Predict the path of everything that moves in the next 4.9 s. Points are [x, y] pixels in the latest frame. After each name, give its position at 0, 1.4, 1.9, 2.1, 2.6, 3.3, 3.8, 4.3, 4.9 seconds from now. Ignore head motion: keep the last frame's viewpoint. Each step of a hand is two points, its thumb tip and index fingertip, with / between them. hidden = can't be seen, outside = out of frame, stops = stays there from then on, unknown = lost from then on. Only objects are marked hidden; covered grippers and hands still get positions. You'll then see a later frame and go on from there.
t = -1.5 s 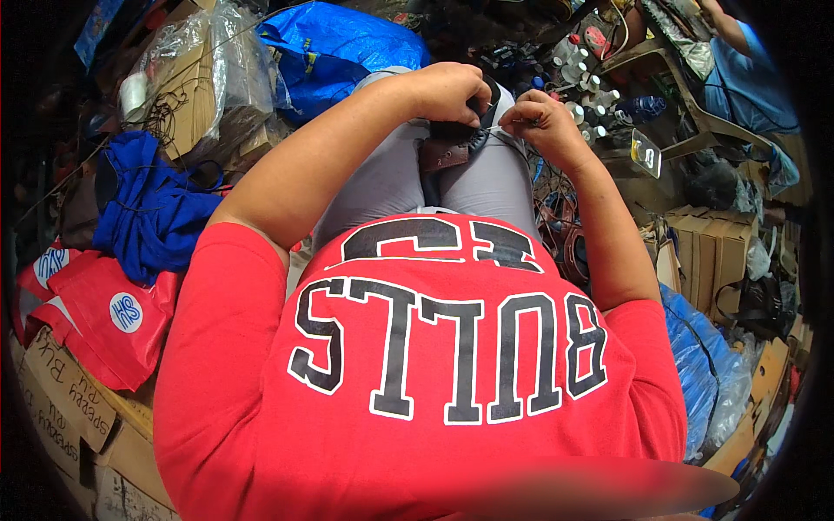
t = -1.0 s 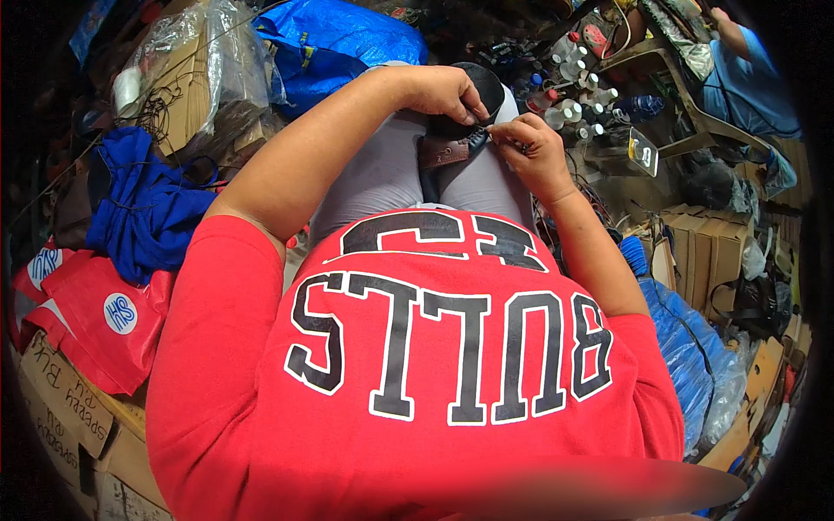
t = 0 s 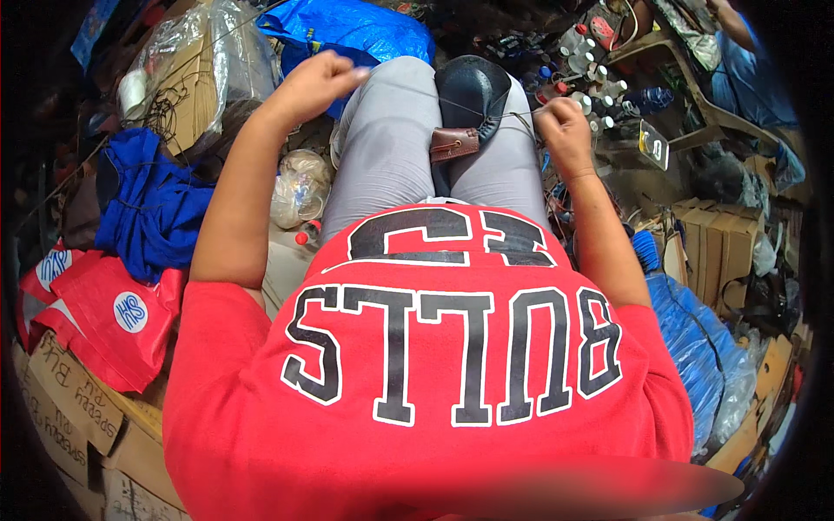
black stitching thread: [480, 112] [515, 131] [510, 131] [508, 133] [499, 117] [473, 113] [486, 117] [488, 119] [494, 123]
left hand: [364, 76]/[351, 89] [502, 106]/[496, 78] [490, 105]/[497, 99] [492, 105]/[498, 99] [490, 102]/[497, 89] [402, 91]/[437, 76] [454, 107]/[459, 102] [456, 111]/[464, 109] [465, 109]/[475, 105]
right hand: [542, 110]/[541, 113] [529, 153]/[541, 159] [530, 137]/[516, 122] [525, 134]/[510, 120] [506, 126]/[499, 114] [510, 145]/[496, 120] [524, 134]/[500, 116] [532, 128]/[499, 114] [524, 130]/[496, 114]

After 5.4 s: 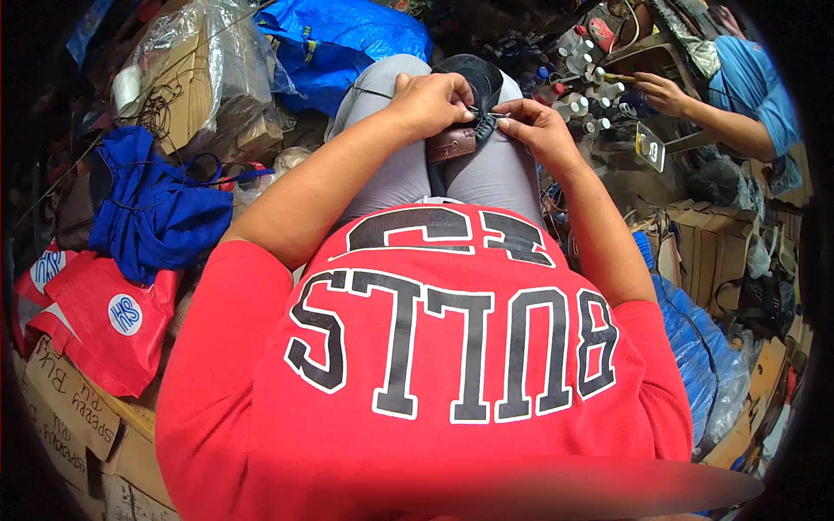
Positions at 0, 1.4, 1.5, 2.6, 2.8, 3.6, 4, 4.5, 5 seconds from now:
left hand: [469, 119]/[468, 109] [419, 103]/[425, 103] [354, 87]/[356, 87] [324, 85]/[337, 56] [423, 106]/[430, 87] [470, 102]/[488, 69] [481, 113]/[482, 100] [471, 120]/[488, 112] [467, 99]/[473, 76]
right hand: [498, 123]/[493, 113] [518, 124]/[515, 120] [562, 127]/[560, 126] [594, 163]/[597, 135] [507, 132]/[505, 132] [526, 111]/[520, 102] [509, 120]/[503, 114] [513, 130]/[499, 121] [504, 117]/[500, 112]

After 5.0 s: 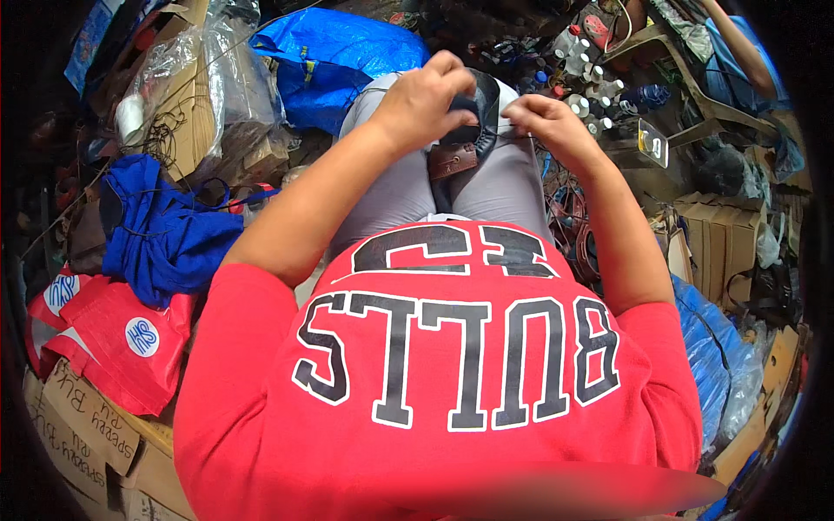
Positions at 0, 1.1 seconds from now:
left hand: [466, 111]/[470, 87] [312, 81]/[315, 68]
right hand: [503, 126]/[499, 122] [585, 184]/[586, 173]

